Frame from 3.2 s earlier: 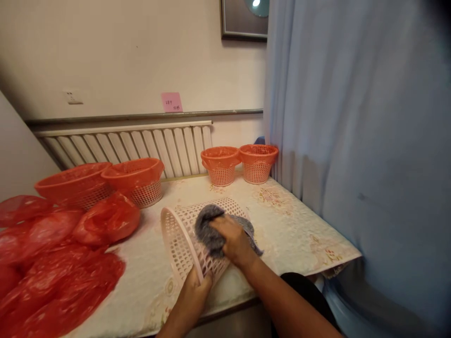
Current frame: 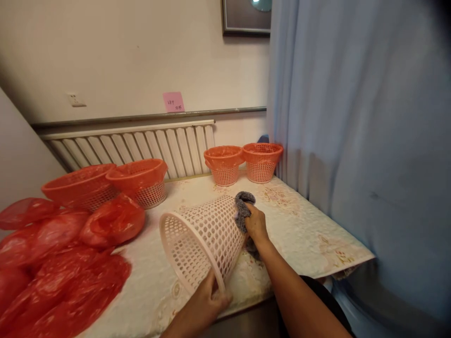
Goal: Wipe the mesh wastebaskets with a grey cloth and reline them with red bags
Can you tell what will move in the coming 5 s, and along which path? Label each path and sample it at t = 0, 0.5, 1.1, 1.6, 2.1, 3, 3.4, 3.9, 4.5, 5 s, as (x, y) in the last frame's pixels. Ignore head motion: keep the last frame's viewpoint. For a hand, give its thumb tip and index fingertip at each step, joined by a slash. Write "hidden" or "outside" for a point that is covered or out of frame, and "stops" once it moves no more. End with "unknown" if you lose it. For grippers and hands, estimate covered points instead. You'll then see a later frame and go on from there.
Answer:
pale pink mesh wastebasket: (203, 241) (199, 234) (203, 241) (201, 242) (202, 241) (216, 252) (207, 242) (205, 256) (200, 248) (207, 250)
grey cloth: (245, 212) (213, 234) (240, 214) (227, 223) (240, 218) (251, 213) (279, 202) (216, 222) (235, 237) (230, 216)
left hand: (229, 291)/(230, 258) (228, 274)/(229, 265) (220, 252)/(220, 235) (240, 280)/(236, 254) (242, 262)/(239, 243) (166, 244)/(160, 254) (171, 241)/(167, 251) (191, 243)/(194, 244) (178, 257)/(176, 266) (179, 251)/(174, 257)
right hand: (248, 216)/(240, 201) (217, 245)/(201, 234) (243, 219)/(234, 205) (229, 229)/(219, 218) (244, 221)/(234, 206) (251, 209)/(250, 205) (285, 197)/(287, 194) (208, 234)/(193, 224) (244, 221)/(246, 215) (237, 221)/(231, 209)

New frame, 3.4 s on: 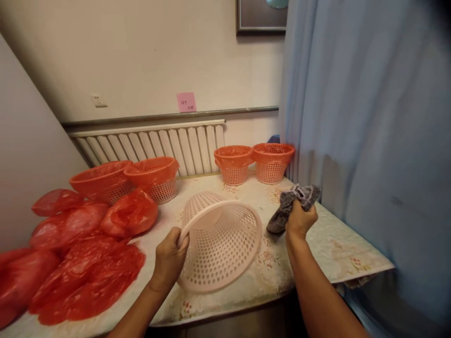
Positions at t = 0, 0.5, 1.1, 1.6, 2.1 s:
pale pink mesh wastebasket: (217, 238) (215, 251) (210, 243) (217, 246) (214, 247)
grey cloth: (290, 204) (227, 220) (244, 236) (241, 215) (247, 224)
left hand: (184, 235)/(180, 245) (202, 239)/(205, 239) (190, 251)/(188, 259) (191, 245)/(187, 251) (183, 250)/(179, 260)
right hand: (296, 199)/(298, 196) (220, 230)/(205, 220) (253, 221)/(255, 215) (248, 220)/(242, 208) (253, 222)/(254, 211)

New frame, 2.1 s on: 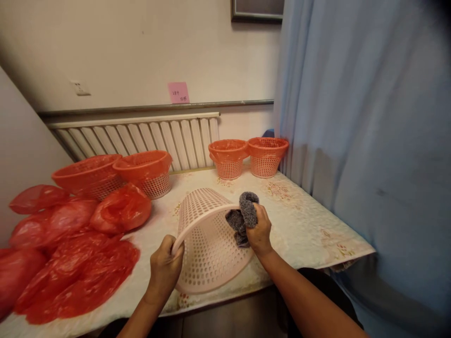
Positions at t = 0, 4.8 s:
pale pink mesh wastebasket: (210, 239) (198, 233)
grey cloth: (243, 216) (217, 302)
left hand: (178, 243)/(175, 254) (149, 237)/(152, 225)
right hand: (248, 214)/(249, 203) (234, 319)/(222, 312)

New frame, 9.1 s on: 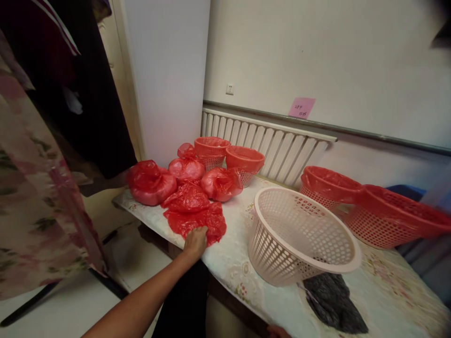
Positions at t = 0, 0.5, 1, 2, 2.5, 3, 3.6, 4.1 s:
red plastic bag: (197, 223) (205, 233) (211, 243) (220, 285) (225, 274) (228, 278) (255, 261) (268, 180)
left hand: (204, 236)/(207, 236) (198, 236)/(201, 224) (196, 249)/(199, 253) (186, 252)/(188, 255) (177, 244)/(179, 243) (186, 242)/(189, 239) (167, 199)/(169, 200) unknown

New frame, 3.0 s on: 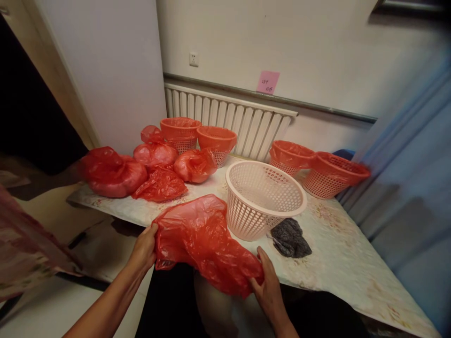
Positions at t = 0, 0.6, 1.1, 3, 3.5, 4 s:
red plastic bag: (206, 244) (214, 216) (232, 155) (269, 187) (265, 188) (268, 193)
left hand: (162, 225)/(165, 222) (129, 185)/(132, 185) unknown
right hand: (253, 273)/(256, 251) (297, 225)/(289, 230) (295, 177)/(289, 175) (330, 193)/(330, 177) (325, 194)/(326, 185) (327, 200)/(324, 193)

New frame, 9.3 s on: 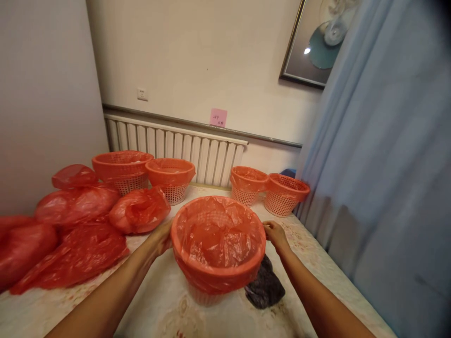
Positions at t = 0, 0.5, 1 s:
left hand: (189, 218)/(189, 224) (180, 254)/(182, 247) (180, 223)/(178, 211)
right hand: (262, 219)/(261, 220) (236, 277)/(232, 271) (226, 307)/(231, 306)

